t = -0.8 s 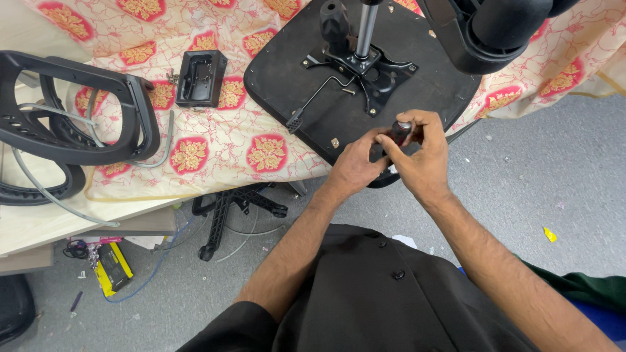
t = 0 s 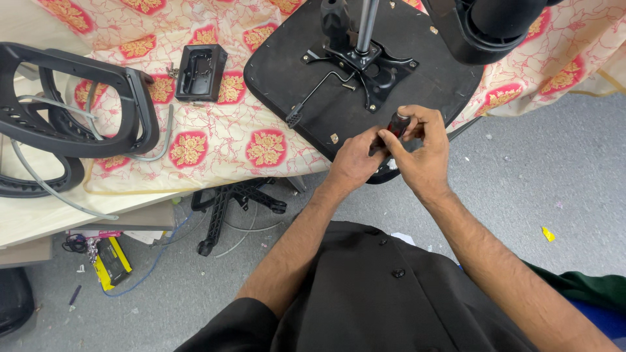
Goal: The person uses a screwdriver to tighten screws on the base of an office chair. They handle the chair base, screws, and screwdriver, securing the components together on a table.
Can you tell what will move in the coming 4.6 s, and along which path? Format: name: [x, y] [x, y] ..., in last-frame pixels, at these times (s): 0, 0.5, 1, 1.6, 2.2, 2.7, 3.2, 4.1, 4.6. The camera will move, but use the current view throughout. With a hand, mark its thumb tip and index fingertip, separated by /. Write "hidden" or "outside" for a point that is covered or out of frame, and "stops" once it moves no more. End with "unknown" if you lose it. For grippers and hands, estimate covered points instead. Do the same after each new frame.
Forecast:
black and red screwdriver: [396, 127] [392, 124] [388, 129] [383, 128] [392, 122] stops
left hand: [388, 150]/[388, 138] [390, 146]/[391, 136] [391, 151]/[389, 134] [387, 144]/[387, 129] [389, 143]/[386, 130] [389, 144]/[386, 136] [390, 145]/[384, 122] [389, 148]/[385, 134] [385, 151]/[381, 142]

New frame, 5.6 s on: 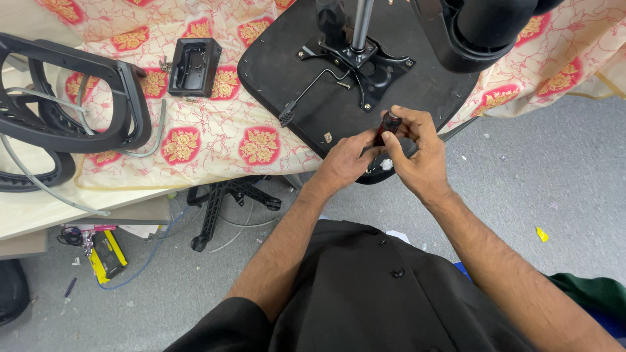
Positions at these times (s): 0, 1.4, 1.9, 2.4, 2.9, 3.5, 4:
black and red screwdriver: [388, 126] [389, 123] [380, 123] [372, 124] stops
left hand: [382, 150]/[384, 133] [390, 151]/[380, 125] [381, 147]/[376, 132] [372, 145]/[367, 138] [373, 142]/[370, 136] [370, 140]/[367, 130] [370, 142]/[367, 137]
right hand: [385, 138]/[398, 114] [382, 133]/[393, 108] [372, 132]/[385, 110] [360, 130]/[372, 110] [363, 124]/[371, 103] [369, 132]/[370, 105] [368, 132]/[374, 109]

